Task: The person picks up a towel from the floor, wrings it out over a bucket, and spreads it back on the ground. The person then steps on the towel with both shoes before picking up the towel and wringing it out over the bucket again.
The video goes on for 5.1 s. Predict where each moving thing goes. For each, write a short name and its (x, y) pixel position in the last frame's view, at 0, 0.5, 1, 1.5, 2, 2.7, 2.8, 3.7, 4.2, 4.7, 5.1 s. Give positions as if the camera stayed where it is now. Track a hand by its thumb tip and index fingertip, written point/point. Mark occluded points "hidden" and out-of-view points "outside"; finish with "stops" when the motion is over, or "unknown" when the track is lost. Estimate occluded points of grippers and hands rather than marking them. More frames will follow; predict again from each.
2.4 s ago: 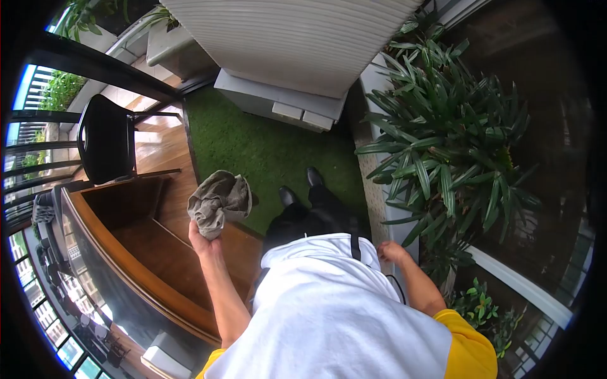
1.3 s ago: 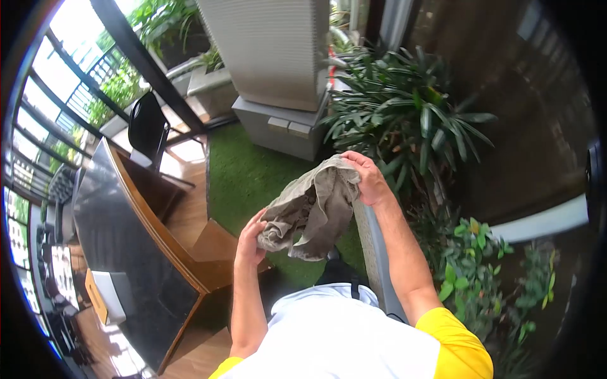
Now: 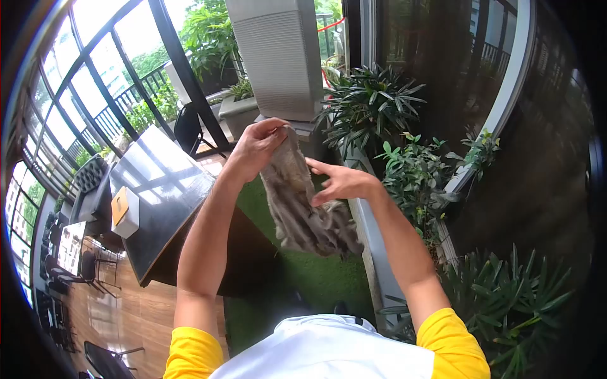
gray-beige towel: (299, 204) (285, 219) (246, 175) (269, 146) (263, 90) (295, 164) (299, 189) (308, 220) (316, 269) (318, 295) (324, 309)
left hand: (286, 132)/(292, 131) (288, 223)/(288, 213) (155, 155)/(162, 151) (181, 97)/(182, 99) (178, 47)/(186, 45) (255, 183)/(261, 180) (264, 220)/(269, 218) (256, 267)/(261, 261) (272, 325)/(276, 321) (280, 352)/(282, 348) (288, 369)/(289, 366)
right hand: (317, 190)/(315, 179) (278, 127)/(245, 128) (388, 7)/outside (364, 41)/(359, 43) (333, 7)/(323, 8) (355, 134)/(350, 136) (352, 173)/(352, 174) (387, 229)/(382, 228) (371, 303)/(373, 302) (376, 340)/(379, 336) (377, 358)/(379, 353)

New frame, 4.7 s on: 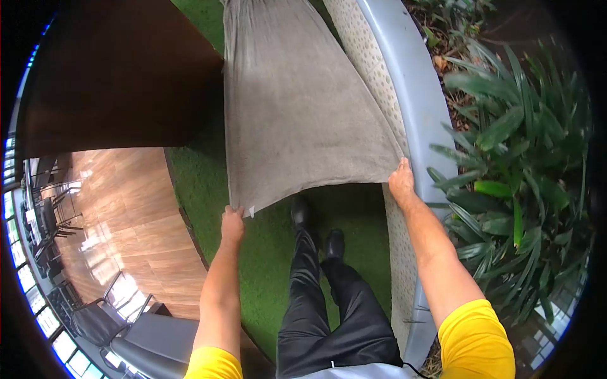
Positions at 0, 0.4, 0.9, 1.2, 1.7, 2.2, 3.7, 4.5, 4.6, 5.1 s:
gray-beige towel: (289, 95) (302, 125) (291, 92) stops
left hand: (239, 217)/(242, 209) (259, 246)/(260, 239) (272, 255)/(270, 244) (264, 318)/(263, 316) (227, 341)/(229, 339) (158, 297)/(162, 298) (166, 226)/(172, 222) (170, 201)/(175, 198) (158, 192)/(165, 189) (152, 176)/(160, 174)
right hand: (395, 180)/(397, 174) (394, 215)/(395, 205) (377, 235)/(377, 228) (389, 304)/(390, 301) (392, 256)/(387, 253) (379, 260)/(373, 259) (394, 328)/(392, 326) (377, 311)/(374, 315) (373, 312)/(369, 318) (388, 277)/(382, 278)

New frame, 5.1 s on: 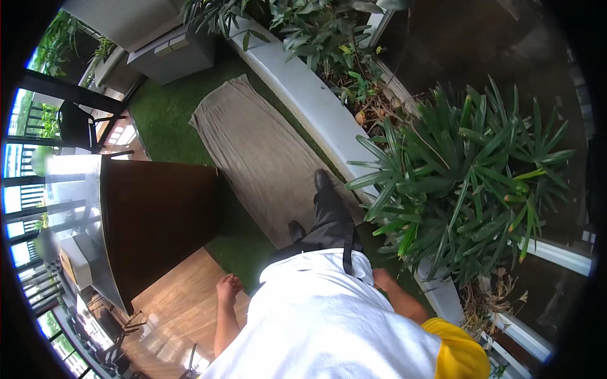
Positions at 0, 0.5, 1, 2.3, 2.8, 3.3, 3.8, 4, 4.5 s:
left hand: (232, 276)/(234, 273) (213, 273)/(215, 270) (213, 294)/(217, 291) (187, 270)/(190, 268) (173, 248)/(176, 246) (160, 216)/(164, 215) (157, 208)/(160, 207) (118, 219)/(119, 220) (80, 214)/(80, 217)
right hand: (369, 275)/(366, 276) (357, 267)/(355, 270) (341, 243)/(339, 243) (283, 202)/(281, 204) (264, 169)/(264, 171) (257, 125)/(257, 128) (241, 85)/(242, 88) (220, 65)/(221, 68) (219, 59)/(221, 62)

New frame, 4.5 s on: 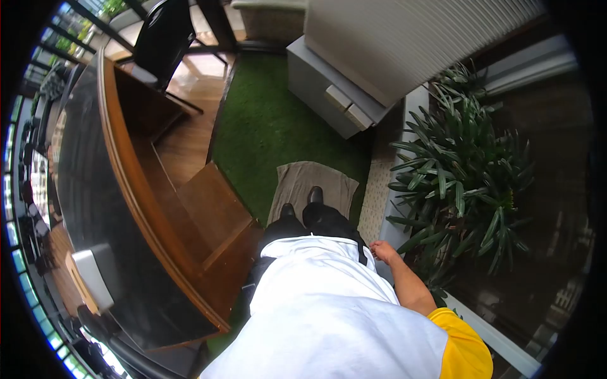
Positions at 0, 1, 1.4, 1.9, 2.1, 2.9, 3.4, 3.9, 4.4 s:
left hand: (118, 258)/(115, 255) (282, 159)/(283, 158) (299, 164)/(301, 164) (338, 158)/(335, 162) (379, 187)/(372, 188) (408, 304)/(407, 298) (411, 286)/(408, 281) (421, 294)/(418, 288) (426, 294)/(423, 289)
right hand: (372, 249)/(369, 247) (353, 278)/(351, 278) (343, 285)/(340, 282) (322, 289)/(321, 287) (308, 293)/(310, 291) (274, 274)/(277, 270) (281, 287)/(285, 283) (289, 285)/(292, 282) (301, 299)/(303, 297)

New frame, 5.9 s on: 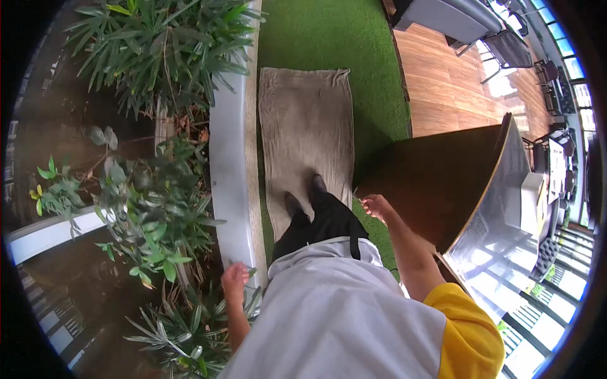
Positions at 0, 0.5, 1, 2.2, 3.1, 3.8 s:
left hand: (240, 264)/(244, 265) (256, 266)/(257, 264) (265, 270)/(265, 269) (254, 247)/(258, 250) (259, 202)/(265, 205) (235, 109)/(241, 117)
right hand: (365, 201)/(361, 202) (370, 176)/(367, 177) (371, 164)/(368, 165) (336, 124)/(334, 128) (349, 85)/(346, 89) (366, 74)/(363, 77)

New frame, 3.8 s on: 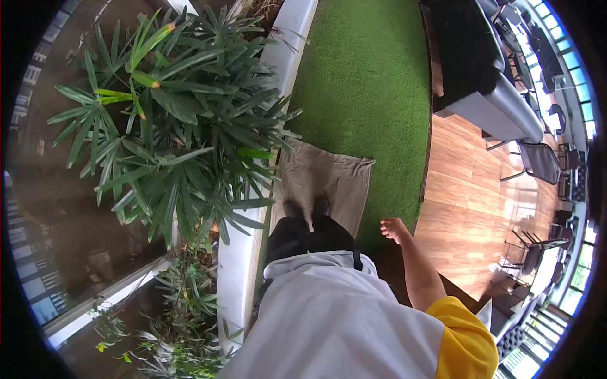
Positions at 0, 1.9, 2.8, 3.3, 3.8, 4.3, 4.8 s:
left hand: (250, 276)/(254, 278) (421, 123)/(423, 124) (429, 152)/(426, 153) (426, 166)/(422, 167) (413, 199)/(408, 199) (402, 226)/(398, 225) (387, 250)/(383, 247)
right hand: (383, 223)/(379, 223) (415, 239)/(412, 241) (337, 259)/(332, 257) (317, 259)/(315, 255) (296, 272)/(295, 267) (298, 303)/(297, 298) (292, 319)/(292, 314)

